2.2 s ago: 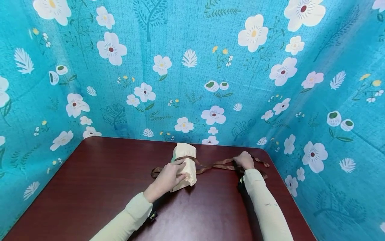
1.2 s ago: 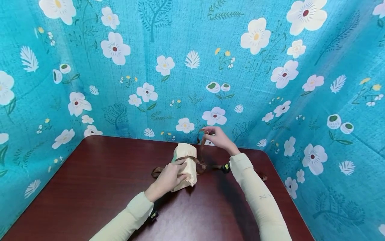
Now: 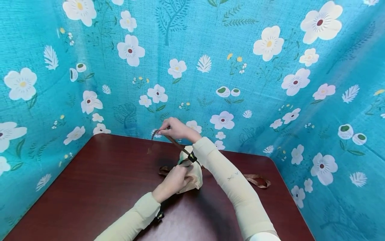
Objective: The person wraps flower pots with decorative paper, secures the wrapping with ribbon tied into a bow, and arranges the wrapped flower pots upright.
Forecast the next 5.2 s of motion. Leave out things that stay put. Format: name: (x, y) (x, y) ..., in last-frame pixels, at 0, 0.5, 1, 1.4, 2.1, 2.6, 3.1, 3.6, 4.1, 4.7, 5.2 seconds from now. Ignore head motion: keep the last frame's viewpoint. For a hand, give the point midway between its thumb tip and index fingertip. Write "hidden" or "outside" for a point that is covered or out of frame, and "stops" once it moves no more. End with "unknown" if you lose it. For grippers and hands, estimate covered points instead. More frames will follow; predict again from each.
brown satin ribbon: (188, 153) (192, 153) (187, 155) (193, 157) (194, 153) (197, 160) (200, 161) (197, 160) (197, 158) (192, 156) (190, 158)
right hand: (162, 133) (173, 122) (167, 137) (194, 151) (199, 151) (209, 170) (216, 165) (193, 155) (192, 144) (165, 131) (170, 144)

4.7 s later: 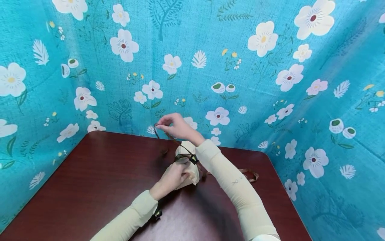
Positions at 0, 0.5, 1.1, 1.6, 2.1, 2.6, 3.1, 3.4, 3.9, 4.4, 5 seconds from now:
left hand: (194, 170) (193, 170) (193, 168) (193, 166) (192, 159) (192, 157) (191, 159) (190, 161) stops
right hand: (160, 128) (165, 141) (200, 166) (202, 169) (204, 161) (203, 157) (200, 152) (196, 156) (196, 157) (196, 160) (201, 161)

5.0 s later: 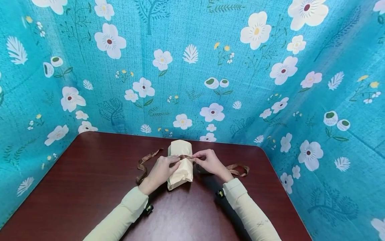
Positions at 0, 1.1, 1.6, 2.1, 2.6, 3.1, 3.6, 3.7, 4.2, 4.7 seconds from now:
left hand: (184, 161) (185, 161) (184, 161) (185, 160) (186, 161) (180, 160) (176, 162) (175, 163) (170, 163) (166, 163)
right hand: (196, 159) (211, 166) (240, 169) (242, 177) (195, 161) (196, 160) (196, 163) (196, 165) (201, 162) (202, 161)

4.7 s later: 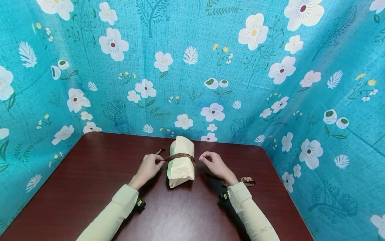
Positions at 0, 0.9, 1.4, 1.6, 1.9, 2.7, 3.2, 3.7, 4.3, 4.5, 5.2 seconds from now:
left hand: (168, 162) (162, 161) (157, 161) (156, 161) (155, 162) (179, 157) (179, 159) (175, 160) (174, 154) (176, 149) (186, 138)

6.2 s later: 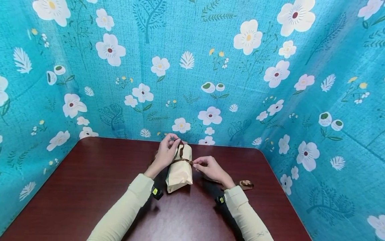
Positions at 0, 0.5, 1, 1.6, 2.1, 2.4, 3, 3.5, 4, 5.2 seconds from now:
left hand: (183, 140) (182, 136) (188, 147) (190, 152) (190, 146) (188, 150) (183, 151) (180, 150) stops
right hand: (196, 166) (202, 174) (206, 164) (198, 150) (187, 137) (172, 140) (184, 158) (184, 164) (181, 162) (184, 154)

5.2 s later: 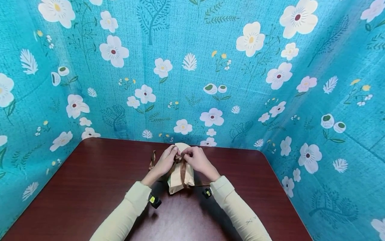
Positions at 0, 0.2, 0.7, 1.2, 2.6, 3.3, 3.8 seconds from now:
right hand: (186, 155) (187, 156) (186, 158) (188, 156) (189, 159) (192, 152) (198, 150)

